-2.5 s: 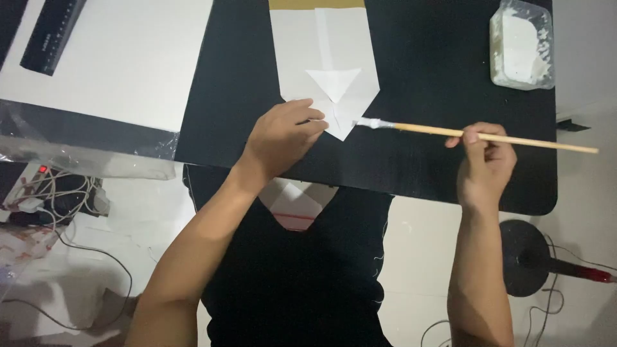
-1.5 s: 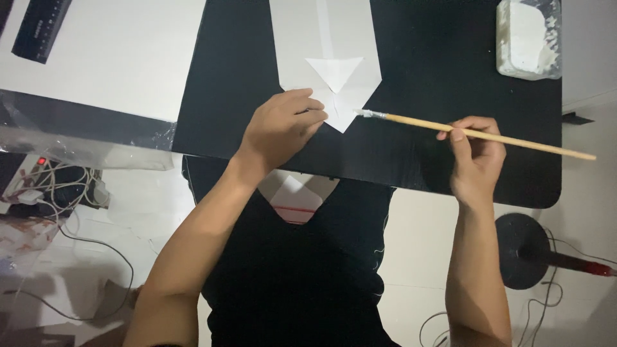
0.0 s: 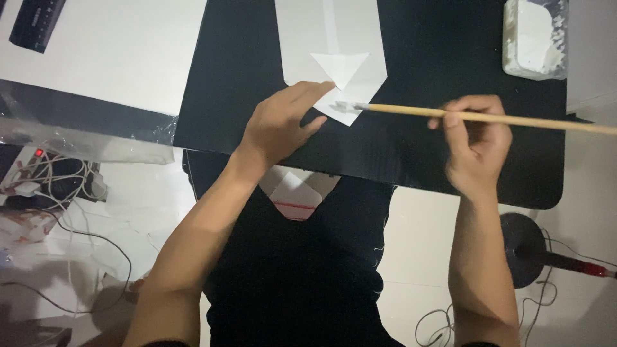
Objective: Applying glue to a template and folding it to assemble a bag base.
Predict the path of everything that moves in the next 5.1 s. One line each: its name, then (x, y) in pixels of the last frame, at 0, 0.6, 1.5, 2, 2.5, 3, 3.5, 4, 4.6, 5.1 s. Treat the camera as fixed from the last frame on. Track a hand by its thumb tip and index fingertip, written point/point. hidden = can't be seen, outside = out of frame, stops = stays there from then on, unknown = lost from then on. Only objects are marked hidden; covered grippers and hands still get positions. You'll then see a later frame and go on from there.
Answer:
wooden glue brush: (482, 118) (447, 113) (453, 94) (450, 83) (466, 76) (474, 104) (479, 138) (478, 140) (464, 132) (444, 117)
right hand: (448, 111)/(453, 109) (413, 103)/(410, 105) (412, 91)/(415, 95) (403, 83)/(399, 88) (441, 71)/(438, 77) (474, 93)/(469, 100) (457, 122)/(449, 129) (455, 122)/(446, 129) (446, 117)/(440, 123) (402, 105)/(393, 109)

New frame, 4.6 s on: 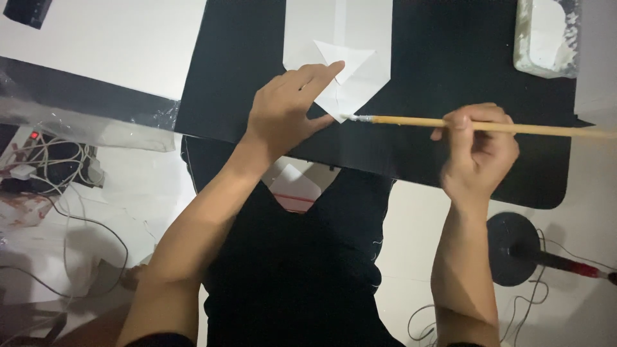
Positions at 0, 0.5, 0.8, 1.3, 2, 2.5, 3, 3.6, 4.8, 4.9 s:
wooden glue brush: (482, 126) (464, 108) (473, 119) (479, 150) (559, 77) (548, 84) stops
left hand: (336, 114)/(339, 67) (335, 115)/(339, 64) (338, 111)/(338, 65) (337, 113)/(338, 65) (337, 113)/(337, 56) (341, 97)/(332, 35) (345, 74)/(327, 51) (346, 71)/(329, 48) (315, 127)/(327, 105) (317, 123)/(327, 108)
right hand: (459, 111)/(452, 118) (415, 97)/(404, 101) (419, 107)/(410, 112) (439, 133)/(429, 139) (553, 75)/(561, 65) (563, 125)/(585, 76) unknown

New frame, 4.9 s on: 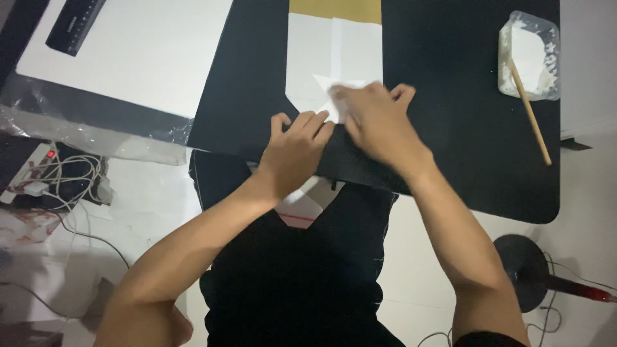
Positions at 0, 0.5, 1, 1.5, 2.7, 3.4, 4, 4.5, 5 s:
wooden glue brush: (525, 102) (525, 102) (525, 102) (525, 102) (525, 102) (544, 93) (485, 127) (467, 137) (567, 103)
folded white paper bag: (335, 70) (340, 68) (341, 76) (337, 96) stops
yellow cardboard template: (335, 10) (351, 6) (349, 9) (343, 30) (339, 34) (341, 28) (336, 33) stops
left hand: (318, 140)/(328, 127) (329, 97)/(327, 68) (326, 102)/(333, 91) (309, 135)/(304, 139) (316, 102)/(317, 101) (335, 140)/(323, 108) (334, 144)/(323, 105) (333, 144)/(324, 99) (343, 122)/(359, 86)
right hand: (349, 114)/(341, 98) (336, 99)/(349, 81) (356, 110)/(360, 102) (354, 142)/(359, 143) (368, 121)/(370, 113) (558, 109)/(569, 94) (528, 128)/(513, 131) (505, 133)/(491, 137) (580, 121)/(572, 111)

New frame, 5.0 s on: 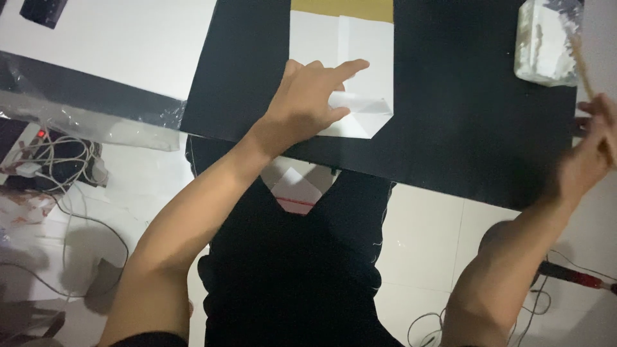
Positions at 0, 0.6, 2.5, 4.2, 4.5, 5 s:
wooden glue brush: (590, 89) (556, 96) stops
folded white paper bag: (343, 74) (339, 111) (328, 197) outside outside outside
yellow cardboard template: (342, 8) (341, 28) hidden (350, 42) stops
black ruler: (44, 12) (44, 12) hidden outside outside outside
left hand: (348, 107)/(366, 67) (334, 203)/(344, 159) unknown
right hand: (602, 110)/(593, 98) (488, 188)/(502, 173) (359, 231)/(357, 221) outside outside outside

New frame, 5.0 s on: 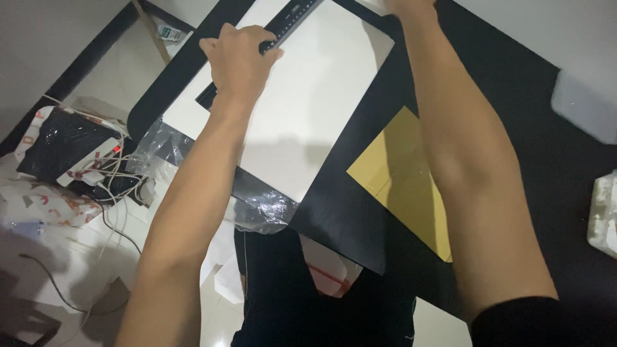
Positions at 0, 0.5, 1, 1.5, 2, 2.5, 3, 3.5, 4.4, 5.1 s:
yellow cardboard template: (407, 178) (407, 178) (407, 178) (407, 178) (407, 178) (407, 178) (555, 339) outside (481, 196) (490, 196)
black ruler: (268, 39) (270, 36) (295, 36) (295, 40) (276, 41) (285, 54) stops
flat white paper sheet: (294, 101) (294, 101) (340, 101) (354, 129) (357, 157) (420, 206) (445, 184) (450, 197) (432, 215) (438, 211)
left hand: (280, 53)/(272, 40) (279, 39)/(274, 28) (297, 40)/(288, 28) (292, 42)/(284, 34) (286, 39)/(272, 20) (352, 90)/(357, 76) (439, 197)/(426, 176) (437, 215)/(445, 196) (426, 200)/(423, 190) (432, 193)/(433, 176)
right hand: (370, 50)/(339, 22) (322, 178)/(302, 172) (330, 171)/(323, 166) (337, 188)/(333, 182) (392, 216)/(388, 205) (470, 291)/(470, 286) outside/(509, 323) outside (502, 195)/(516, 172) (504, 198)/(525, 179)

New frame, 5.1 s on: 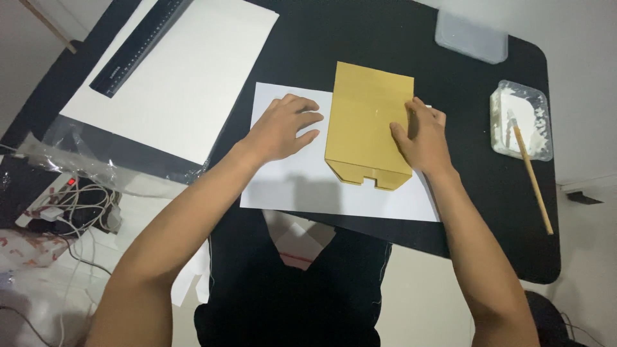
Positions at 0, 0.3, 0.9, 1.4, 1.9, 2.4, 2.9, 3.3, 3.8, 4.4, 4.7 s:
yellow cardboard template: (371, 125) (368, 128) (353, 138) (353, 139) (352, 137) (353, 136) (354, 136) (354, 137) (358, 136) (353, 127) (353, 125)
left hand: (317, 132)/(319, 119) (317, 133)/(319, 120) (309, 125)/(319, 113) (309, 126)/(311, 116) (307, 123)/(309, 110) (309, 124)/(310, 109) (308, 129)/(309, 126) (309, 132)/(311, 124) (313, 135)/(315, 122) (308, 131)/(311, 119) (309, 131)/(310, 118)
right hand: (392, 127)/(408, 107) (387, 132)/(402, 112) (374, 144)/(380, 117) (390, 138)/(386, 116) (399, 145)/(397, 113) (396, 142)/(394, 121) (399, 146)/(398, 126) (397, 147)/(396, 127) (401, 148)/(401, 129) (393, 145)/(394, 131) (396, 145)/(396, 129)

